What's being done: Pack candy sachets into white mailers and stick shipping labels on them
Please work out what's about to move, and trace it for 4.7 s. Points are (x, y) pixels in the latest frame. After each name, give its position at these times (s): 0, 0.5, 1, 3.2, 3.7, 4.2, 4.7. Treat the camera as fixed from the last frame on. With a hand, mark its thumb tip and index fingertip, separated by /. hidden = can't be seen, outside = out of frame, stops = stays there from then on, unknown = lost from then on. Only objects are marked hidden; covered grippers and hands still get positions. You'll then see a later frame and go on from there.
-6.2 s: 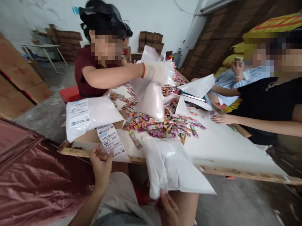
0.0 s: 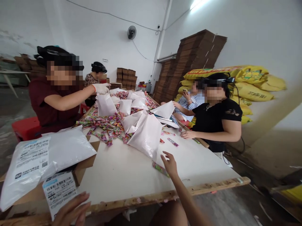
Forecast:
white bubble mailer: (164, 110) (164, 110) (164, 110) (164, 110) (187, 147) (132, 201) (147, 206)
green and pink candy sachet: (160, 169) (157, 166) (156, 165) hidden hidden hidden hidden
right hand: (162, 155)/(162, 152) (160, 165)/(160, 162) (157, 169)/(158, 170) (166, 147)/(179, 145) (185, 153)/(192, 154) (149, 205)/(144, 207) outside

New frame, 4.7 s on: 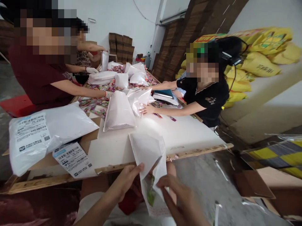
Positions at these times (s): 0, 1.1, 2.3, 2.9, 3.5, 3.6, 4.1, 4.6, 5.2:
white bubble mailer: (150, 166) (144, 159) (155, 167) (151, 168) (149, 174) (148, 174) (148, 169) (148, 165) (146, 164)
white adhesive backing strip: hidden (218, 196) (233, 175) hidden hidden hidden hidden hidden hidden
left hand: (144, 163)/(146, 175) (127, 164)/(126, 173) (147, 220)/outside (130, 206)/(143, 204) (123, 211)/(133, 207) (122, 210)/(134, 208) (111, 202)/(114, 192) (126, 188)/(130, 189) (114, 164)/(110, 159)
right hand: (164, 185)/(157, 184) (246, 194)/(249, 199) (240, 202)/(249, 204) (185, 205)/(185, 202) (188, 183)/(182, 168) (189, 183)/(181, 164) (180, 196)/(177, 200) (179, 188)/(178, 190) (161, 177)/(155, 178)

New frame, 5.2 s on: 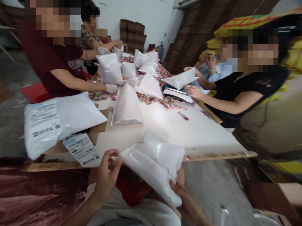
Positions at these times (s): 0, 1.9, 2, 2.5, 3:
white bubble mailer: (155, 163) (136, 150) (136, 150) (136, 150) (140, 153)
printed shipping label: (81, 149) (130, 132) (135, 136) (130, 142) (133, 143)
printed shipping label: hidden (80, 154) (83, 161) (84, 160) (84, 154)
left hand: (121, 158)/(117, 152) (82, 159)/(84, 156) (82, 160)/(83, 157) (81, 161)/(84, 159) (98, 173)/(89, 163)
right hand: (170, 179)/(162, 178) (133, 125)/(135, 123) (133, 131)/(134, 123) (122, 153)/(126, 130) (124, 169)/(130, 139)

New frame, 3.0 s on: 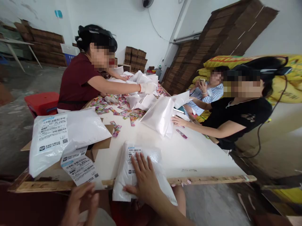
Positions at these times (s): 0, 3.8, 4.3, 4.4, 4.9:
white bubble mailer: (180, 99) (180, 99) (178, 135) (173, 142) (153, 184)
right hand: (125, 192)/(132, 157) (165, 127)/(174, 121) (186, 155)/(188, 150) (186, 162)/(188, 157) (175, 172)/(169, 163)

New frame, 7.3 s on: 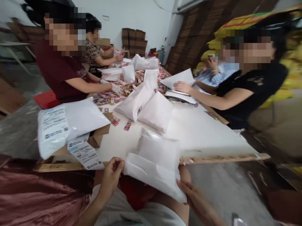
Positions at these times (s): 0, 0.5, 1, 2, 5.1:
white bubble mailer: (156, 163) (145, 154) (145, 154) (143, 153) hidden
white bubble mailer: (179, 80) (179, 80) (179, 80) (179, 80) (145, 156)
printed shipping label: (86, 154) (86, 161) (79, 165) (133, 145) hidden
left hand: (123, 162)/(122, 166) (85, 163)/(84, 162) (87, 162)/(93, 163) (77, 166)/(76, 162) (120, 138)/(125, 132)
right hand: (175, 178)/(173, 183) (112, 193)/(111, 195) (96, 180)/(89, 184) (127, 159)/(132, 134) (171, 145)/(167, 143)

